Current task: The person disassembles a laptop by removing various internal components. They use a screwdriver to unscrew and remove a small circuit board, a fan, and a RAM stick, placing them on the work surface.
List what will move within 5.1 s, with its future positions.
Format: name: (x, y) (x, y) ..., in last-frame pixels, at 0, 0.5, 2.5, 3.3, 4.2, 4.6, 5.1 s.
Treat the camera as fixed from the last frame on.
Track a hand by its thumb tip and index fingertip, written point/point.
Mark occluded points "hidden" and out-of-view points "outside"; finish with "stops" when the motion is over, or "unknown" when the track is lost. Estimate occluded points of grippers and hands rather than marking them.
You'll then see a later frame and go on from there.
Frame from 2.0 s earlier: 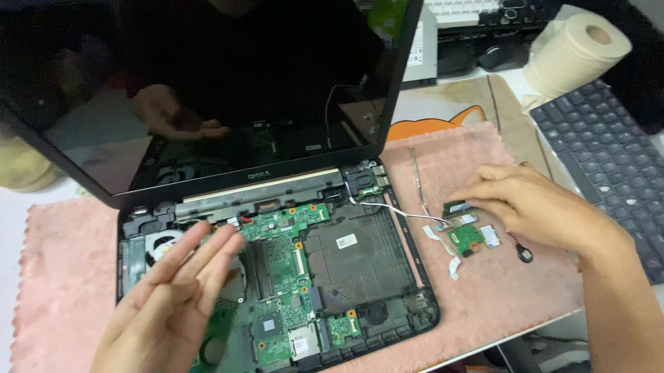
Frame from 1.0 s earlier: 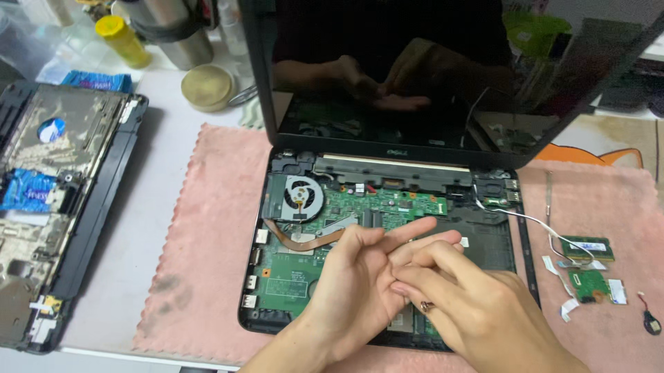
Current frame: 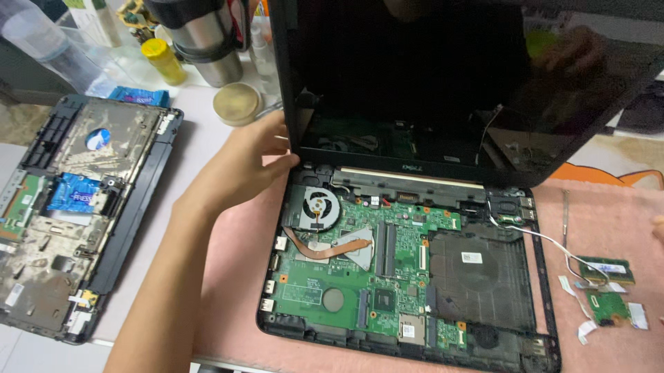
thin silver screwdriver: hidden hidden hidden (511, 362) (476, 337) (455, 280) (346, 234)
black Dell laptop screen: (441, 78) (441, 78) (441, 78) (437, 130) (418, 110) stops
left hand: (295, 160)/(311, 127) (300, 162)/(299, 136) (296, 157)/(303, 167) (282, 108)/(292, 143) (240, 227)/(244, 210) (263, 273)/(264, 250) (257, 275)/(262, 253)

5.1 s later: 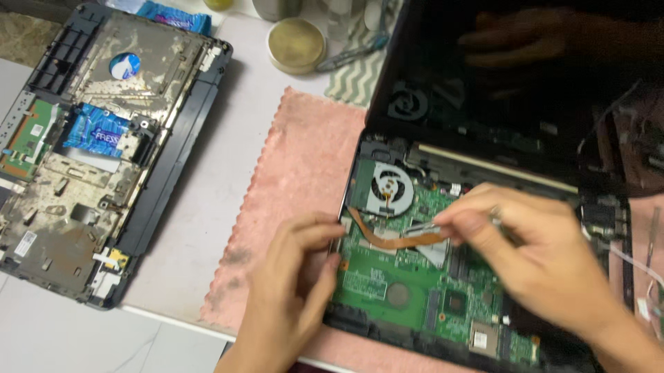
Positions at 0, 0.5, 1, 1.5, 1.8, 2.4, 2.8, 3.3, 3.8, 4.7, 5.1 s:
thin silver screwdriver: (448, 223) (432, 202) (473, 208) (565, 317) (570, 297) (477, 203) (479, 203) (473, 194) (473, 193) (473, 191) (484, 194)
left hand: (334, 257)/(342, 232) (340, 254)/(347, 238) (340, 254)/(337, 224) (343, 255)/(340, 221) (341, 253)/(340, 225) (342, 254)/(341, 227) (425, 352)/(427, 315) (438, 359)/(425, 313) (431, 357)/(424, 313) (435, 359)/(423, 315) (449, 361)/(429, 295)
right hand: (461, 215)/(441, 228) (428, 201)/(416, 210) (485, 220)/(466, 213) (530, 309)/(519, 312) (525, 292)/(512, 289) (466, 210)/(470, 185) (466, 205)/(468, 189) (469, 197)/(470, 193) (475, 199)/(469, 191) (473, 193)/(472, 190) (470, 197)/(470, 194)

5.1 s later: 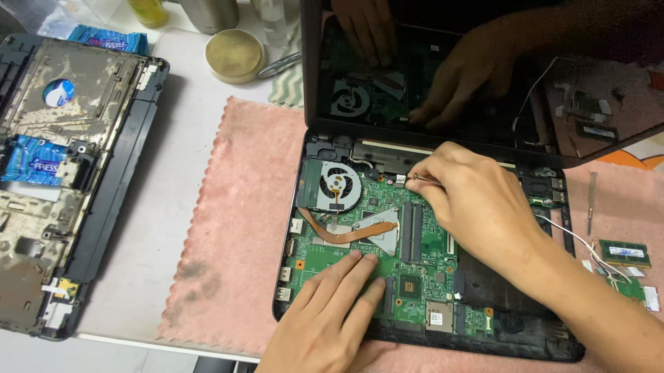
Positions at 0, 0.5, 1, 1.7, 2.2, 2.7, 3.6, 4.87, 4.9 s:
thin silver screwdriver: (425, 179) (420, 182) (423, 179) (421, 177) (412, 164) (397, 171) (384, 159) stops
left hand: (400, 342)/(380, 282) (393, 336)/(381, 273) (377, 318)/(382, 273) (376, 321)/(382, 272) (369, 322)/(381, 274) (394, 333)/(379, 273) (393, 289)/(361, 220) (390, 270)/(374, 219) (391, 268)/(376, 221)
right hand: (413, 184)/(414, 181) (427, 183)/(421, 182) (416, 183)/(421, 180) (418, 180)/(422, 177) (417, 164)/(408, 160) (379, 173)/(379, 171) (362, 165)/(366, 167) (364, 177)/(367, 171) (365, 176)/(367, 172)

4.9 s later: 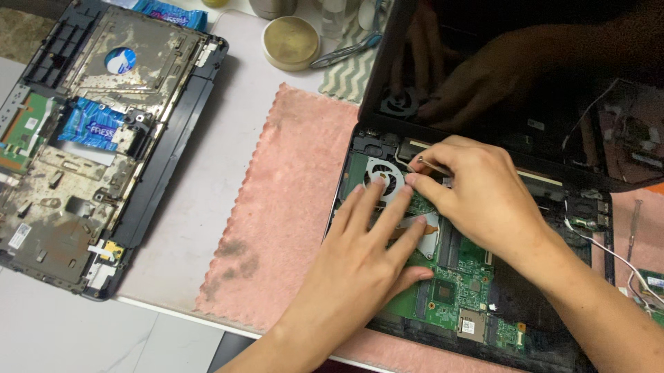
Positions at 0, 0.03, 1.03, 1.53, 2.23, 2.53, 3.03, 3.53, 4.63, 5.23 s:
thin silver screwdriver: (434, 167) (433, 167) (423, 161) (431, 152) (507, 230) (464, 243) (454, 240) (465, 238) (484, 234) (508, 254)
green motherboard with fan and copper heat pipe: (426, 252) (426, 252) (426, 252) (426, 252) (426, 252) (431, 247) (430, 246) (436, 246) (435, 251) (456, 261)
left hand: (432, 274)/(422, 221) (434, 273)/(423, 223) (426, 258)/(427, 226) (430, 266)/(427, 228) (365, 232)/(353, 226) (361, 246)/(358, 219) (365, 244)/(358, 220) (368, 233)/(360, 201) (335, 226)/(349, 198) (336, 225)/(344, 198)
right hand: (412, 178)/(414, 173) (413, 177)/(414, 174) (415, 169)/(419, 173) (430, 158)/(423, 145) (477, 235)/(468, 218) (435, 267)/(434, 213) (430, 263)/(444, 230) (436, 266)/(463, 232) (441, 269)/(478, 229) (457, 282)/(511, 248)

